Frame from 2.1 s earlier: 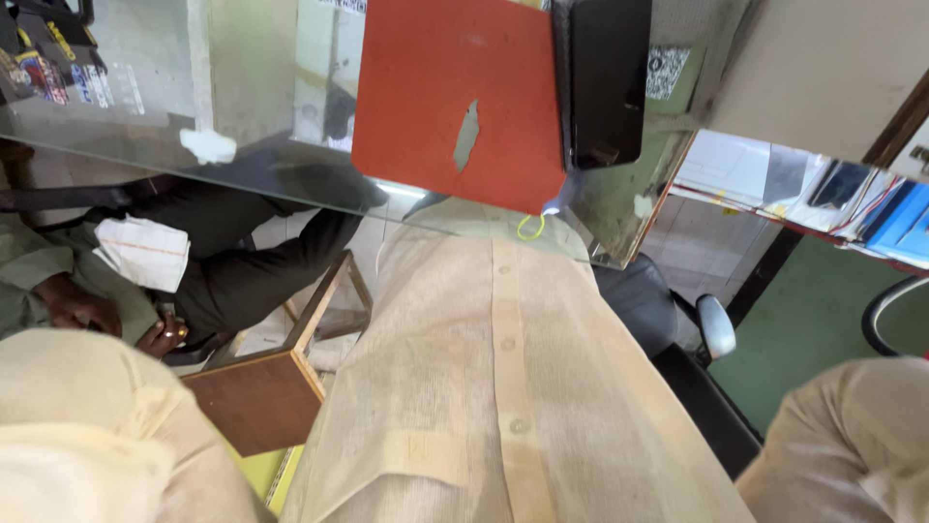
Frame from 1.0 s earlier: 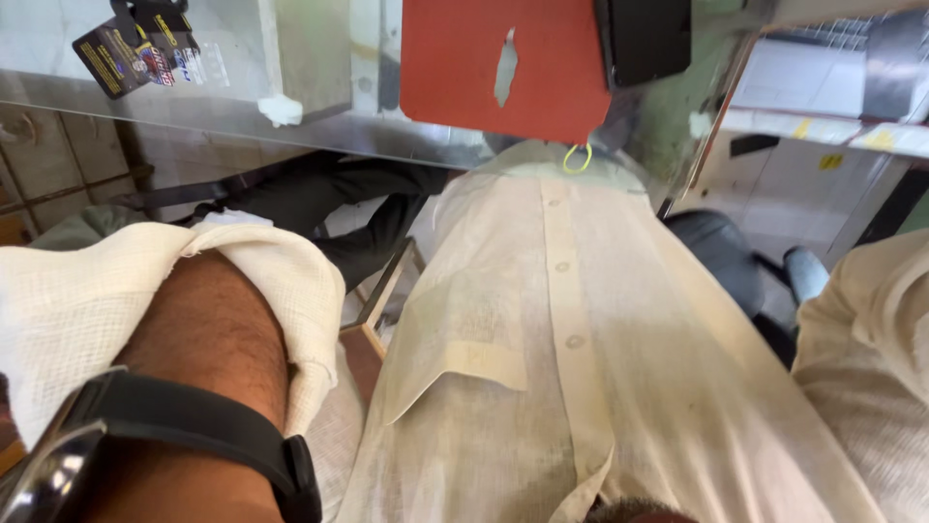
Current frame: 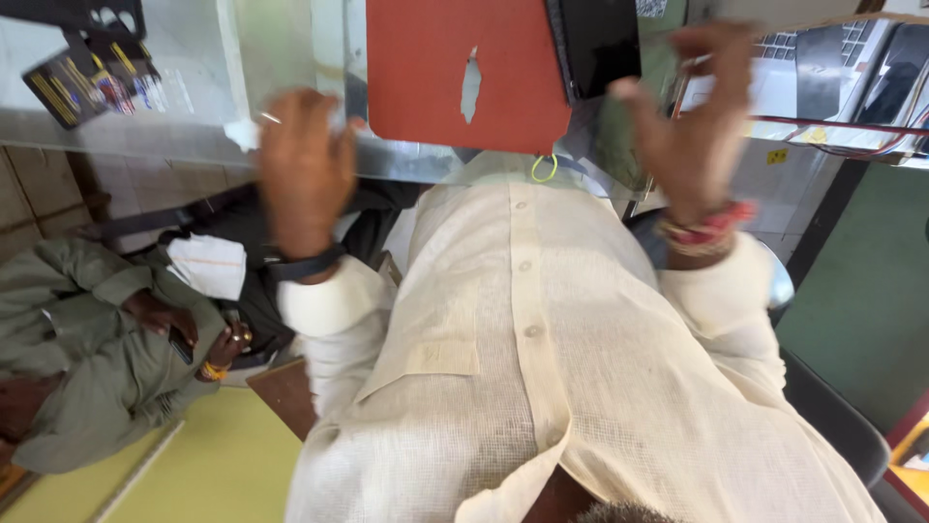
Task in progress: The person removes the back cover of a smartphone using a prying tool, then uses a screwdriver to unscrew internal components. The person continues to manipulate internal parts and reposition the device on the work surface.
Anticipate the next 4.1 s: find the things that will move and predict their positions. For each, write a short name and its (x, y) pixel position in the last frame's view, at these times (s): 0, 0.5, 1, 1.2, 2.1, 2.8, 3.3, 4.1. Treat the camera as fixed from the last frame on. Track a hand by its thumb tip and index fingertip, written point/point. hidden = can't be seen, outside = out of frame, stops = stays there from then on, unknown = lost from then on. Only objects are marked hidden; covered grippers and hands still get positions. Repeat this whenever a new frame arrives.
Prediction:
dark blue smartphone: (599, 44) outside outside outside outside outside outside (593, 6)
black screen protector packet: (556, 46) (556, 46) (556, 46) (556, 46) outside outside (258, 50) (227, 27)
left hand: (360, 125)/(335, 101) (429, 110)/(396, 81) (466, 116)/(445, 85) (488, 101)/(467, 64) (560, 8)/outside (545, 13)/outside (247, 49)/(227, 4) (431, 84)/(403, 18)

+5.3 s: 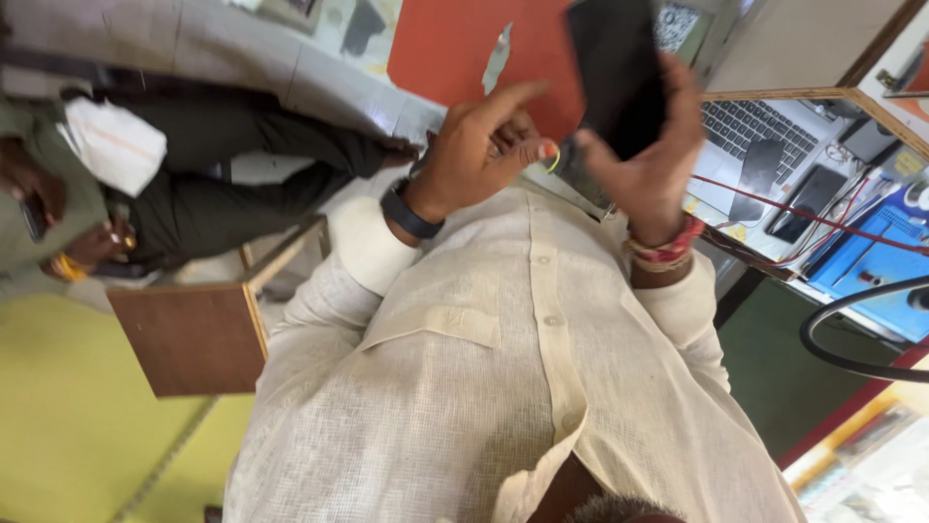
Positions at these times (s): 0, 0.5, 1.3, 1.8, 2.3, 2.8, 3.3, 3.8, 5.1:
dark blue smartphone: (618, 73) (528, 93) (446, 102) (427, 72) (484, 106) (536, 100) (535, 80) (435, 63) (580, 111)
phone back cover: hidden hidden (443, 108) (423, 78) (482, 112) (535, 105) (535, 84) (436, 67) (579, 111)
left hand: (557, 168)/(548, 89) (458, 93)/(546, 56) (519, 85)/(573, 107) (506, 66)/(579, 97) (532, 62)/(602, 106) (556, 72)/(612, 75) (573, 96)/(603, 41) (560, 82)/(588, 40) unknown
right hand: (584, 129)/(658, 59) (581, 115)/(603, 101) (771, 265)/(845, 242) (777, 249)/(851, 222) (757, 253)/(840, 213) (657, 191)/(753, 129) (576, 155)/(620, 107) (531, 151)/(590, 101) (576, 124)/(613, 84)

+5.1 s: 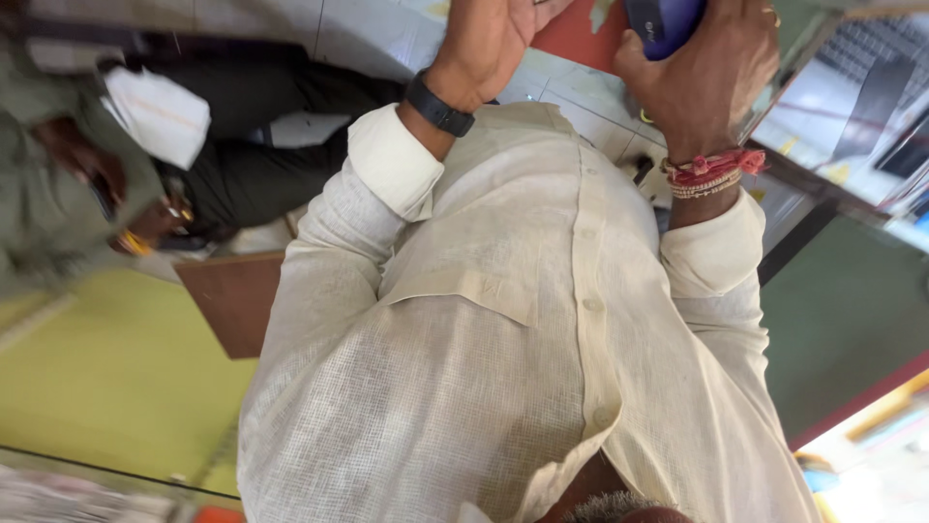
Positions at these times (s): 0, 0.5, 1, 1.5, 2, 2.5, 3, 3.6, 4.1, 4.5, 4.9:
dark blue smartphone: (665, 22) outside outside outside outside outside outside outside outside outside (681, 34)
phone back cover: (665, 22) outside outside outside outside outside outside outside outside outside (682, 38)
thin black prying card: (875, 105) (875, 105) (875, 105) hidden hidden hidden hidden (883, 120) (910, 225) (881, 287) (850, 81)
small screwdriver: hidden hidden hidden hidden (512, 63) (552, 106) (589, 48) (479, 21) outside outside outside
right hand: (645, 45)/outside (693, 14)/outside (604, 190)/(611, 174) (632, 197)/(632, 199) (706, 178)/(681, 189) (660, 196)/(644, 194) (810, 175)/(854, 167) (857, 164)/(870, 148) (872, 232)/(878, 238) (832, 251)/(855, 240) (854, 73)/(869, 63)

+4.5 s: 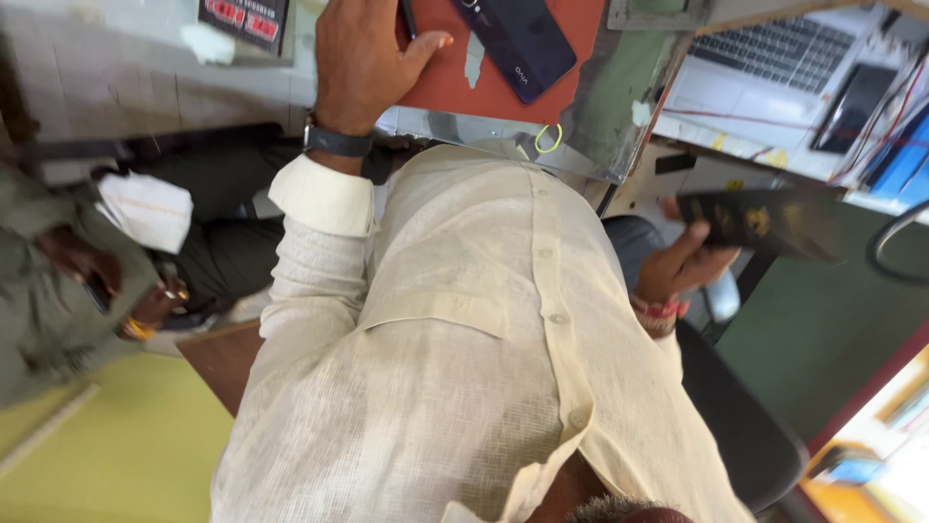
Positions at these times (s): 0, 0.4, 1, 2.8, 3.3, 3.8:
dark blue smartphone: (515, 38) (537, 61) (517, 80) hidden hidden (537, 80)
phone back cover: (518, 41) (539, 65) (517, 85) hidden hidden (538, 93)
thin black prying card: (758, 222) (642, 55) (617, 51) (557, 99) (637, 71) (605, 39)
small screwdriver: (408, 19) outside outside hidden hidden hidden
left hand: (443, 35)/outside (488, 73)/(527, 5) (491, 74)/outside unknown
right hand: (709, 204)/(727, 188) (644, 47)/(652, 36) (602, 71)/(622, 52) (595, 111)/(593, 84) (603, 89)/(604, 89) (579, 55)/(598, 39)

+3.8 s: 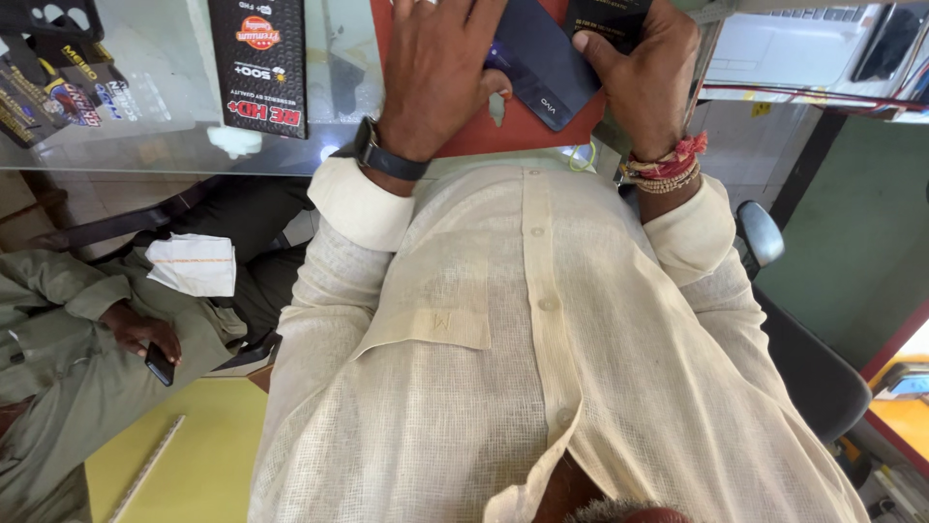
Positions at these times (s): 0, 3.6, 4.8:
dark blue smartphone: (537, 61) (504, 24) (504, 24)
phone back cover: (540, 64) outside outside
thin black prying card: (607, 20) hidden outside
small screwdriver: hidden (454, 43) (519, 54)
left hand: (503, 82)/outside (462, 69)/(446, 83) (424, 92)/(391, 71)
right hand: (580, 37)/(599, 17) outside (474, 65)/(513, 10)

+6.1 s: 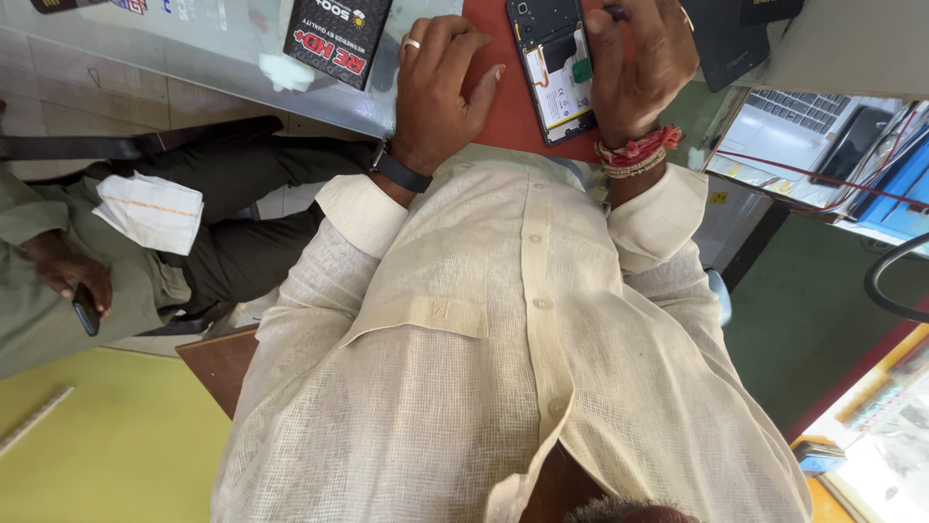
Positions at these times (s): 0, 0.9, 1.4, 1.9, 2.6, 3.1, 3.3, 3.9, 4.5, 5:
small screwdriver: (615, 13) outside outside outside outside outside outside outside stops
left hand: (492, 69)/(481, 41) (487, 90)/(478, 49) (492, 93)/(483, 64) (495, 91)/(485, 62) (490, 82)/(476, 62) (494, 79)/(480, 58) (492, 80)/(480, 59) (493, 80)/(478, 65) (494, 81)/(480, 66) (496, 85)/(479, 74)
right hand: (596, 10)/outside outside outside outside outside (603, 2)/outside (592, 7)/outside outside outside outside

